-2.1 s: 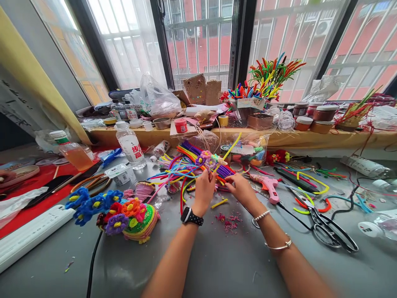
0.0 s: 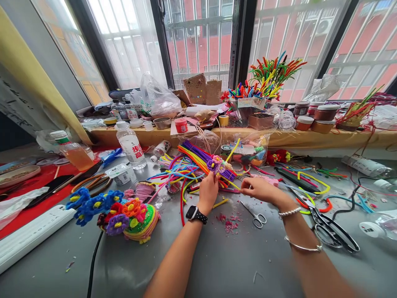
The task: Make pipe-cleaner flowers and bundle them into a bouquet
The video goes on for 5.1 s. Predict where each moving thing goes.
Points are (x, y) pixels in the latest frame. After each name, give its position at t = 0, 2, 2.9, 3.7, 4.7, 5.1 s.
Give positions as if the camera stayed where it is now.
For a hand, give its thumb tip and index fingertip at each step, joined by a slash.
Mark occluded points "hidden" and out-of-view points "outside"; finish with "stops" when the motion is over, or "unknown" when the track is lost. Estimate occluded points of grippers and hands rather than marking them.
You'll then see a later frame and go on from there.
bunch of pipe-cleaner flowers: (218, 166) (205, 161) (232, 170) (223, 171) (228, 162) (182, 174)
yellow pipe cleaner: (231, 153) (221, 143) (258, 163) (247, 148) (272, 160) (295, 157)
yellow pipe cleaner: (228, 190) hidden (252, 177) (256, 158) (282, 158) (301, 157)
left hand: (217, 177)/(217, 181) (212, 171)/(208, 179) (243, 191)/(226, 191) (231, 184)/(233, 181) (224, 170)/(227, 176) (195, 187)/(197, 185)

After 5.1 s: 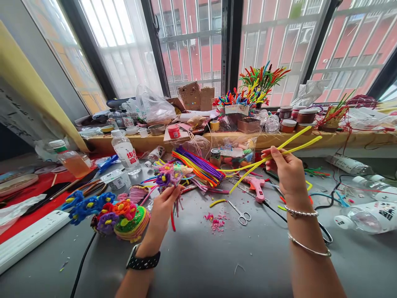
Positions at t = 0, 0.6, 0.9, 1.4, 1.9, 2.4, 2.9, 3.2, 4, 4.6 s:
bunch of pipe-cleaner flowers: (171, 177) (198, 182) (174, 183) (191, 175) (176, 194) (174, 212) (179, 204) (178, 206) (179, 202) (179, 199)
yellow pipe cleaner: (273, 158) (272, 158) (273, 159) (267, 165) (267, 165) (265, 166) (261, 167) stops
left hand: (182, 188)/(185, 187) (202, 191)/(204, 193) (183, 197)/(186, 200) (198, 185)/(200, 187) (178, 208)/(182, 211) (168, 206)/(172, 211) (167, 206)/(177, 205) (166, 203)/(175, 204) (167, 204)/(170, 208) (165, 198)/(167, 204)
right hand: (272, 149)/(264, 151) (272, 149)/(265, 153) (272, 149)/(266, 153) (279, 146)/(272, 157) (281, 147)/(276, 153) (277, 149)/(272, 154) (271, 150)/(266, 156) (270, 146)/(263, 155) stops

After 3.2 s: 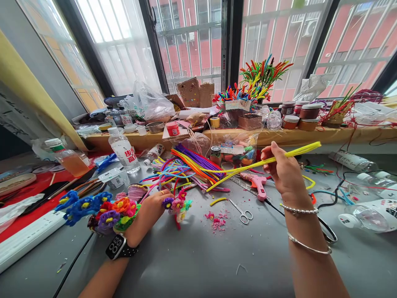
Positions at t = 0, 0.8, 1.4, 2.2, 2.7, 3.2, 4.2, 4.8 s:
bunch of pipe-cleaner flowers: (177, 205) (179, 201) (178, 197) hidden hidden (174, 195) stops
yellow pipe cleaner: (267, 161) (266, 161) (267, 161) (266, 162) (255, 167) (204, 164) (224, 170) (254, 159)
yellow pipe cleaner: (261, 164) (261, 164) (261, 164) (260, 164) (249, 172) (202, 169) (220, 176) (191, 165)
left hand: (165, 202)/(174, 204) (166, 203)/(169, 207) (164, 197)/(166, 203) unknown
right hand: (272, 143)/(265, 153) (274, 142)/(265, 154) (273, 143)/(265, 155) (271, 144)/(264, 155) (262, 146)/(255, 157) (225, 171)/(221, 169) (216, 171)/(215, 180) (255, 150)/(250, 160)

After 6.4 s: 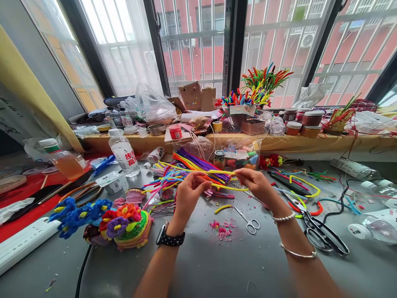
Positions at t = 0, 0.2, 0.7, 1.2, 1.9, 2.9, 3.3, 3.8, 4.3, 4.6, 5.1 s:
yellow pipe cleaner: (228, 175) (223, 178) (220, 183) (219, 175) (218, 176) (221, 184) (226, 186) (225, 182) (214, 183) (227, 191) (228, 202)
left hand: (210, 184)/(206, 177) (209, 183)/(208, 175) (206, 183)/(208, 179) (196, 175)/(196, 175) (199, 177)/(199, 178) (203, 180)/(203, 178) (221, 192)/(225, 186) (220, 191)/(223, 193) (206, 190)/(205, 195) (216, 198)/(217, 201) (217, 204)/(216, 205)
right hand: (238, 176)/(233, 178) (237, 180)/(230, 180) (235, 183)/(227, 184) (233, 189)/(230, 168) (237, 181)/(233, 176) (241, 180)/(238, 182) (234, 182)/(230, 183) (232, 173)/(230, 176) (234, 199)/(231, 201) (228, 215)/(221, 216) (290, 222)/(285, 222)

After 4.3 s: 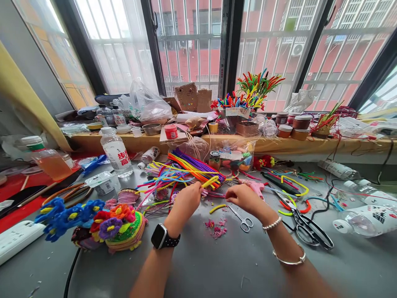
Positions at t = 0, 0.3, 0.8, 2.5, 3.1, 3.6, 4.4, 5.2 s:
yellow pipe cleaner: (210, 182) (222, 191) (223, 202) (209, 176) (205, 173) (206, 173) (223, 183) (230, 190)
large black-handled scissors: (302, 222) (302, 222) (305, 223) (319, 211) (249, 214) (242, 218) (250, 206) (256, 212)
left hand: (202, 189)/(201, 194) (211, 198)/(212, 200) (212, 204)/(212, 205) (204, 184)/(204, 192) (200, 181)/(201, 190) (201, 182)/(202, 190) (214, 191)/(216, 198) (219, 195)/(224, 195)
right hand: (229, 198)/(226, 200) (223, 214)/(216, 215) (281, 219)/(277, 219) (323, 212)/(315, 215) (265, 234)/(245, 227) (280, 239)/(244, 233) (292, 229)/(247, 221) (309, 246)/(255, 242)

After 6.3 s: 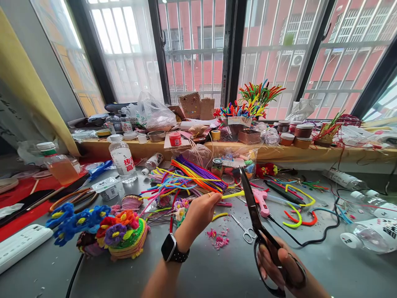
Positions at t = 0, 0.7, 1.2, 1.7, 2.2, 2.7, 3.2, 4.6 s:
yellow pipe cleaner: (231, 195) (205, 173) (203, 154) (193, 175) (181, 183) (187, 184) (192, 186) (200, 182)
yellow pipe cleaner: hidden hidden (199, 158) (226, 191) (232, 189) (233, 193) (225, 195) (224, 196)
large black-handled scissors: (259, 228) (263, 226) (264, 229) (266, 235) stops
left hand: (217, 202)/(222, 203) (196, 179)/(198, 176) (199, 160)/(198, 161) (211, 185)/(214, 187) (196, 185)/(200, 186) (207, 188)/(209, 191) (211, 191)/(209, 187) (210, 192)/(208, 196)
right hand: (281, 253)/(268, 265) (265, 237)/(269, 237) (270, 243)/(271, 239) (253, 208)/(244, 206) (243, 183)/(241, 185) (238, 184)/(234, 185) (236, 191)/(233, 197) (237, 199)/(234, 200)

